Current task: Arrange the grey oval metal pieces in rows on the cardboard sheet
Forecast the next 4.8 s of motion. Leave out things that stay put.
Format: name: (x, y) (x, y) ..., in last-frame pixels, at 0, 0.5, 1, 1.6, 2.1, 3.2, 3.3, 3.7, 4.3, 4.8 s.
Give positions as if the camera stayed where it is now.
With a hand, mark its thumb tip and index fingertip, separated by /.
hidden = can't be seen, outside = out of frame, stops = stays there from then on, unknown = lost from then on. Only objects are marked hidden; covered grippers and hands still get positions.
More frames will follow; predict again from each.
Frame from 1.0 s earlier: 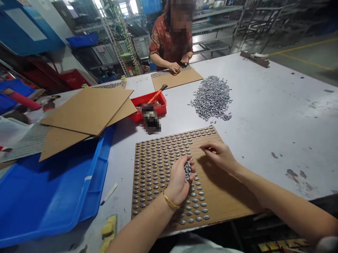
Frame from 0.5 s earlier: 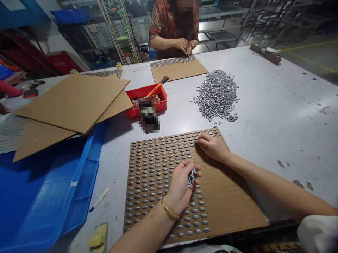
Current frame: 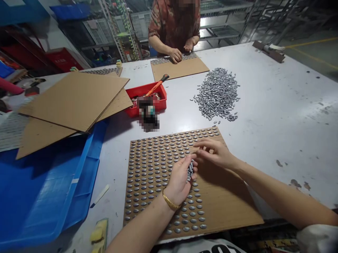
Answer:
handful of grey oval metal pieces: (190, 171) (193, 169) (198, 161) (198, 161) (200, 160) (204, 163) (203, 166) (202, 167) (201, 163) (207, 164)
left hand: (192, 155)/(196, 157) (200, 152)/(199, 157) (201, 148)/(203, 150) (203, 151)/(201, 149) (208, 148)/(203, 148) (208, 149)/(207, 153) (209, 151)/(208, 154) (208, 156)/(205, 153) (209, 150)/(204, 149) (211, 150)/(211, 150)
right hand: (199, 150)/(193, 147) (202, 156)/(198, 154) (207, 147)/(202, 146) (207, 141)/(201, 143) (209, 150)/(206, 151) (215, 140)/(212, 140) (213, 140)/(211, 140) (209, 138)/(207, 139) (210, 140)/(207, 139) (215, 151)/(208, 151)

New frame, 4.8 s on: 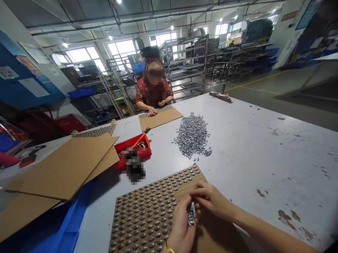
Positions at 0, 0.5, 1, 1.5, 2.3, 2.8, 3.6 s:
left hand: (192, 195)/(193, 195) (192, 203)/(194, 200) (192, 200)/(194, 200) (193, 198)/(193, 199) (187, 164)/(188, 168) (185, 144)/(184, 144) (126, 222)/(129, 214)
right hand: (195, 196)/(190, 197) (200, 180)/(198, 180) (197, 177)/(196, 180) (197, 188)/(194, 186) (208, 178)/(208, 178) (202, 174)/(201, 175) (214, 177)/(210, 176)

